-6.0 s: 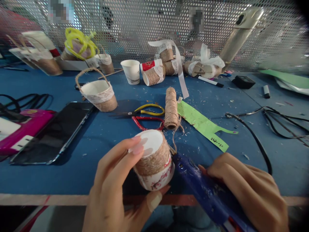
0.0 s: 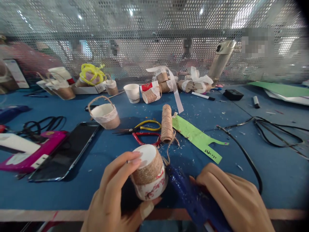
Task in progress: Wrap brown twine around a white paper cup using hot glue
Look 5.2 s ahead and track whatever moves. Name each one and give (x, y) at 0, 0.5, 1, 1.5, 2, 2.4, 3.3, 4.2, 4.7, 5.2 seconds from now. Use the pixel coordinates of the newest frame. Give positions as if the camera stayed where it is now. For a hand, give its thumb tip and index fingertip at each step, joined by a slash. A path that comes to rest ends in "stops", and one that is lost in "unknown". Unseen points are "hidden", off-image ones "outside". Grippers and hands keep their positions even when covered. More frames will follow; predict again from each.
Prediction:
blue hot glue gun: (196, 202) (196, 201) (197, 202) (201, 208) (201, 210) (205, 208) (204, 209) (202, 207) (215, 176) (201, 147)
left hand: (146, 189)/(137, 161) (144, 188)/(135, 161) (145, 189)/(134, 161) (148, 193)/(135, 158) (144, 192)/(134, 159) (143, 190)/(132, 158) (143, 191)/(131, 158) (140, 189)/(131, 158) (141, 189)/(126, 156) (143, 192)/(129, 156)
right hand: (204, 188)/(202, 196) (206, 181)/(202, 193) (202, 187)/(204, 196) (205, 195)/(217, 212) (205, 185)/(219, 211) (205, 182)/(219, 207) (205, 181)/(218, 208) (205, 180)/(217, 206) (216, 172)/(213, 171) (215, 155)/(205, 131)

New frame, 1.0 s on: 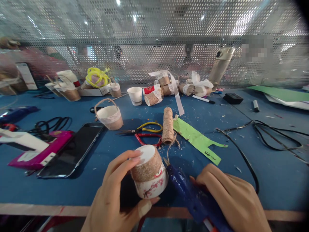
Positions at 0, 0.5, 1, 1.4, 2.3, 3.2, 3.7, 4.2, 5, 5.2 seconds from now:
blue hot glue gun: (196, 200) (199, 206) (199, 208) (203, 206) (202, 207) (200, 205) (214, 177) (201, 148) (209, 148) (209, 148)
left hand: (146, 188)/(136, 160) (149, 191)/(137, 158) (145, 191)/(136, 158) (144, 189)/(134, 157) (144, 189)/(134, 157) (141, 188)/(134, 158) (142, 188)/(129, 155) (144, 190)/(132, 155) (144, 196)/(130, 158) (146, 193)/(132, 157)
right hand: (200, 187)/(203, 196) (203, 194)/(215, 211) (203, 184)/(216, 209) (203, 182)/(217, 206) (204, 181)/(215, 207) (203, 180)/(214, 205) (215, 172)/(211, 172) (214, 157)/(204, 134) (174, 179)/(164, 176) (174, 179)/(172, 190)

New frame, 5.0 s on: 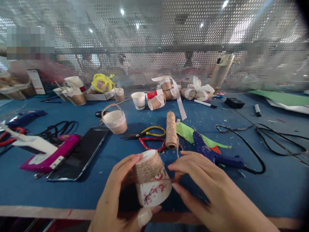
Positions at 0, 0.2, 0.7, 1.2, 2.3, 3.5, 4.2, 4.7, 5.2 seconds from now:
twine-wrapped paper cup: (152, 179) (152, 178) hidden hidden hidden (160, 178) (164, 175) (169, 169) (169, 169)
blue hot glue gun: (212, 153) (212, 153) (212, 153) (212, 153) (212, 153) (209, 153) (220, 146) (244, 144) (231, 169)
right hand: (179, 183)/(170, 179) (180, 183)/(178, 194) (183, 172)/(181, 184) (181, 175)/(178, 184) (183, 178)/(179, 186) (221, 156)/(217, 155) (232, 156)/(222, 148) (224, 150)/(223, 144) (221, 168)/(230, 172)

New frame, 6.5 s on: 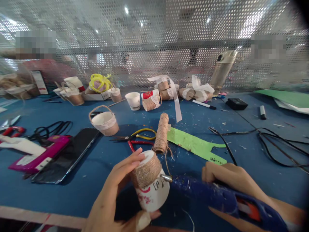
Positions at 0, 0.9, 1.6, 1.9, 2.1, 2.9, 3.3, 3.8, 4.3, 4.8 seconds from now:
twine-wrapped paper cup: (150, 180) (149, 181) (150, 181) (149, 182) (148, 181) (148, 182) (148, 181) (147, 182) (146, 187) (147, 190)
blue hot glue gun: (222, 198) (221, 199) (223, 202) (222, 201) (220, 200) (219, 198) (217, 196) (218, 197) (216, 168) (200, 146)
left hand: (151, 203)/(139, 164) (151, 201)/(141, 165) (149, 201)/(139, 162) (148, 201)/(138, 163) (149, 203)/(138, 164) (151, 204)/(137, 164) (148, 202)/(137, 164) (146, 205)/(136, 165) (149, 214)/(132, 167) (151, 224)/(135, 168)
right hand: (205, 187)/(219, 193) (208, 200)/(217, 194) (211, 204)/(218, 196) (210, 203)/(219, 196) (210, 202)/(217, 195) (208, 205)/(217, 196) (210, 203)/(217, 195) (208, 203)/(218, 194) (210, 167)/(207, 160) (189, 180)/(172, 160)

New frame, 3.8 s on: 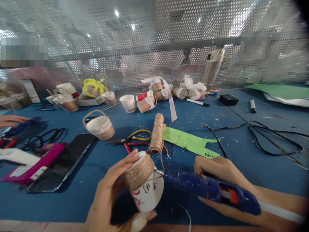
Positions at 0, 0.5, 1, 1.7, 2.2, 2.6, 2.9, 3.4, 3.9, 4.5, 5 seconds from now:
twine-wrapped paper cup: (144, 182) (142, 186) (143, 189) (145, 190) (150, 198) (142, 205) (139, 200) (134, 194) (146, 184) (158, 173) (161, 171)
blue hot glue gun: (209, 188) (208, 163) (190, 142) (190, 142) (190, 142) (190, 142) (190, 142) (190, 142) (191, 143) (198, 141) (223, 136)
spool of brown twine: (157, 133) (157, 133) (157, 133) (157, 133) (157, 133) (157, 133) (153, 141) (112, 157) stops
left hand: (144, 205)/(132, 166) (146, 212)/(127, 169) (148, 221)/(130, 169) (149, 225)/(133, 172) outside/(137, 177) outside/(123, 188) unknown
right hand: (202, 197)/(211, 187) (204, 162)/(200, 156) (183, 176)/(166, 159) (165, 174)/(170, 177) (167, 179)/(170, 182) (167, 166)/(161, 170) (154, 137)/(153, 143) (172, 144)/(167, 150) (204, 147)/(191, 140) (213, 146)/(204, 141) (203, 141)/(210, 144)

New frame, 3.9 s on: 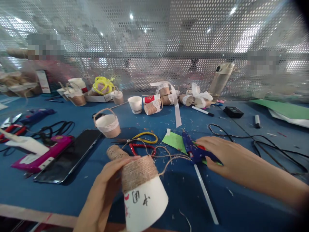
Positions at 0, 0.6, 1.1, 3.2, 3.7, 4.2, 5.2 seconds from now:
twine-wrapped paper cup: (153, 187) (165, 177) (167, 176) (160, 181) (159, 184) (161, 187) (164, 195)
blue hot glue gun: (196, 151) (202, 150) (231, 149) (239, 202) (233, 185) (221, 159) (200, 147)
right hand: (208, 157)/(196, 148) (218, 157)/(208, 151) (210, 151)/(217, 156) (221, 200)/(235, 194) (219, 187)/(235, 189) (212, 163)/(220, 165) (196, 189)/(196, 191)

